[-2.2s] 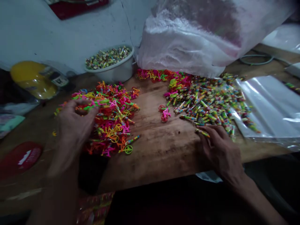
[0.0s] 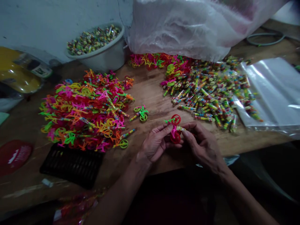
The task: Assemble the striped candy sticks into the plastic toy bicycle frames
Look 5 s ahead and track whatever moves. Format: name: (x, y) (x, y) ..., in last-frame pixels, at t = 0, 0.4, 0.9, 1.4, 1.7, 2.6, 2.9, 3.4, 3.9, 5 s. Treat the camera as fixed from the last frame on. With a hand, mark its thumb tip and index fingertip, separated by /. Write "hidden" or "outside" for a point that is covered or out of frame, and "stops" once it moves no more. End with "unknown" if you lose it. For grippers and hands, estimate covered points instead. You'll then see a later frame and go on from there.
pink toy bicycle with pink and green wheels: hidden hidden hidden hidden (167, 80) (167, 80) (171, 81) (170, 102) (167, 129) (173, 132)
striped candy stick: hidden hidden hidden (181, 109) (181, 109) (184, 108) (186, 113) (190, 107) (176, 117) (179, 131)
striped candy stick: hidden hidden hidden hidden hidden (192, 108) (191, 117) (199, 109) (182, 118) (188, 132)
left hand: (174, 127)/(176, 128) (177, 130)/(179, 131) (175, 125)/(176, 130) (79, 79)/(79, 80) (161, 88)/(160, 85) (178, 109)/(182, 106) (169, 86)/(172, 78) (164, 101)/(166, 101) (171, 130)/(170, 130) (174, 136)/(177, 137)
right hand: (184, 132)/(182, 130) (185, 134)/(182, 134) (181, 134)/(178, 134) (191, 114)/(185, 110) (188, 114)/(185, 112) (186, 111)/(182, 112) (185, 117)/(182, 116) (187, 112)/(183, 114) (172, 123)/(175, 130) (187, 134)/(179, 132)

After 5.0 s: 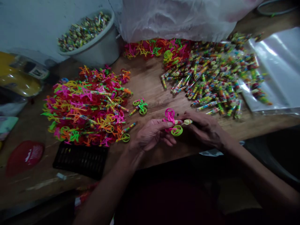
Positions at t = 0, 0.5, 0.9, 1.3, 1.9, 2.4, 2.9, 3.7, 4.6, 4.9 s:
pink toy bicycle with pink and green wheels: (172, 122) (178, 125) (171, 129) (67, 91) hidden hidden hidden hidden hidden hidden
striped candy stick: (188, 122) (188, 122) (179, 130) (185, 124) (173, 100) (164, 82) (194, 77) (195, 76) (191, 91) (185, 99)
yellow toy bicycle with red and lime wheels: hidden hidden hidden hidden hidden (146, 70) (171, 84) (176, 87) (174, 94) (169, 99)
yellow toy bicycle with lime rear wheels: hidden hidden hidden hidden hidden (148, 77) (161, 99) (161, 117) stops
yellow toy bicycle with green handlebars: hidden hidden hidden hidden hidden (142, 54) (173, 78) (165, 102) stops
left hand: (174, 127)/(177, 128) (181, 127)/(180, 129) (174, 128)/(171, 131) (85, 84)/(77, 80) (167, 56)/(167, 52) (150, 61)/(149, 64) (170, 83)/(171, 82) (172, 86)/(171, 84) (161, 83)/(173, 90) (167, 86)/(170, 91)
right hand: (187, 124)/(179, 123) (189, 128)/(185, 129) (186, 131)/(175, 128) (189, 125)/(181, 123) (164, 81)/(165, 83) (169, 88)/(167, 91) (182, 84)/(183, 87) (177, 83)/(185, 91) (179, 95)/(184, 106) (180, 101)/(177, 102)

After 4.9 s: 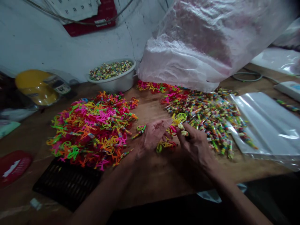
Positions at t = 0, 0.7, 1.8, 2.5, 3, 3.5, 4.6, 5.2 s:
striped candy stick: (185, 133) (182, 143) (185, 155) (175, 152) (186, 148) (184, 147) (176, 149) (179, 156)
striped candy stick: (181, 127) (175, 139) (178, 147) (170, 146) hidden hidden hidden hidden
yellow toy bicycle with red and lime wheels: (171, 131) (170, 138) (174, 146) (167, 145) (135, 135) hidden hidden hidden
yellow toy bicycle with lime rear wheels: (165, 145) (165, 145) (165, 145) (165, 145) (165, 145) (167, 149) (171, 149) (174, 155)
left hand: (171, 121)/(173, 124) (170, 138)/(173, 141) (174, 146)/(179, 148) (168, 144)/(165, 146) (139, 130)/(140, 127) (164, 147)/(165, 144) (170, 149)/(174, 151) (177, 156)/(177, 158)
right hand: (180, 134)/(177, 134) (182, 145)/(174, 139) (191, 156)/(179, 150) (182, 154)/(175, 148) (182, 155)/(179, 149) (187, 153)/(180, 148) (180, 153)/(176, 148) (183, 161)/(178, 160)

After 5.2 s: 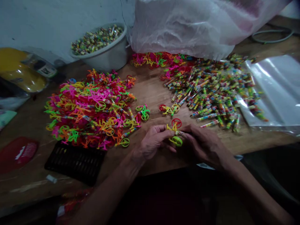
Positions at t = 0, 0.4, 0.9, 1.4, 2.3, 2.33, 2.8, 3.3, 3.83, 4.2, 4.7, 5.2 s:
striped candy stick: (180, 133) (130, 102) hidden hidden hidden hidden hidden hidden hidden hidden hidden hidden
yellow toy bicycle with lime rear wheels: (176, 133) (118, 103) hidden hidden hidden hidden hidden hidden hidden hidden hidden hidden
yellow toy bicycle with green handlebars: (169, 110) (169, 110) (174, 110) (161, 112) (169, 125) (168, 124) (163, 127) (166, 131) (169, 132) (170, 134) (170, 135) (172, 135)
left hand: (179, 133)/(179, 136) (129, 104)/(127, 108) (171, 115)/(173, 107) (162, 110)/(163, 112) (171, 125)/(173, 125) (170, 125)/(172, 125) (161, 127)/(165, 126) (163, 131)/(169, 128) (167, 132)/(172, 130) (168, 132)/(174, 131) (169, 132)/(175, 131) (174, 134)/(177, 134)
right hand: (185, 138)/(179, 137) (186, 126)/(182, 120) (207, 126)/(201, 119) (204, 124)/(200, 120) (207, 121)/(200, 116) (207, 120)/(200, 117) (175, 129)/(175, 125) (177, 132)/(174, 128) (183, 138)/(177, 131) (184, 139)/(178, 132) (183, 140)/(178, 133) (187, 142)/(177, 135)

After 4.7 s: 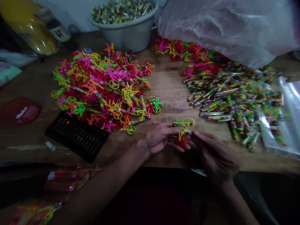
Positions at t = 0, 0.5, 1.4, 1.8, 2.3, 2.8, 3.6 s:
pink toy bicycle with lime and red wheels: hidden hidden hidden hidden (180, 73) (187, 111) (192, 121)
striped candy stick: hidden hidden (198, 112) (198, 111) (206, 110) (198, 113) (199, 121)
left hand: (183, 129)/(189, 130) (189, 133)/(190, 134) (156, 61)/(159, 55) (196, 69)/(196, 63) (185, 74)/(182, 75) (189, 108)/(193, 110) (194, 120)/(194, 123)
right hand: (196, 141)/(194, 133) (199, 144)/(191, 134) (207, 117)/(199, 110) (207, 115)/(199, 109) (207, 117)/(207, 107) (205, 116)/(198, 111) (202, 128)/(199, 119)

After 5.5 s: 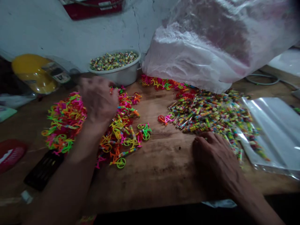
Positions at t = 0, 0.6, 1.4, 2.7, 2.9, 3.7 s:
pink toy bicycle with red rear wheels: (166, 119) (162, 116) (176, 140) (181, 155) (175, 150) hidden
striped candy stick: hidden (192, 137) (186, 143) (185, 156) (186, 152) hidden
left hand: (129, 94)/(128, 89) (163, 119)/(162, 124) (177, 140)/(181, 142) (186, 156)/(185, 160) (177, 144)/(175, 148) (167, 104)/(169, 103)
right hand: (204, 148)/(197, 143) (187, 145)/(189, 134) (188, 145)/(184, 139) (192, 162)/(184, 156) (193, 159)/(191, 144) (193, 136)/(185, 128)

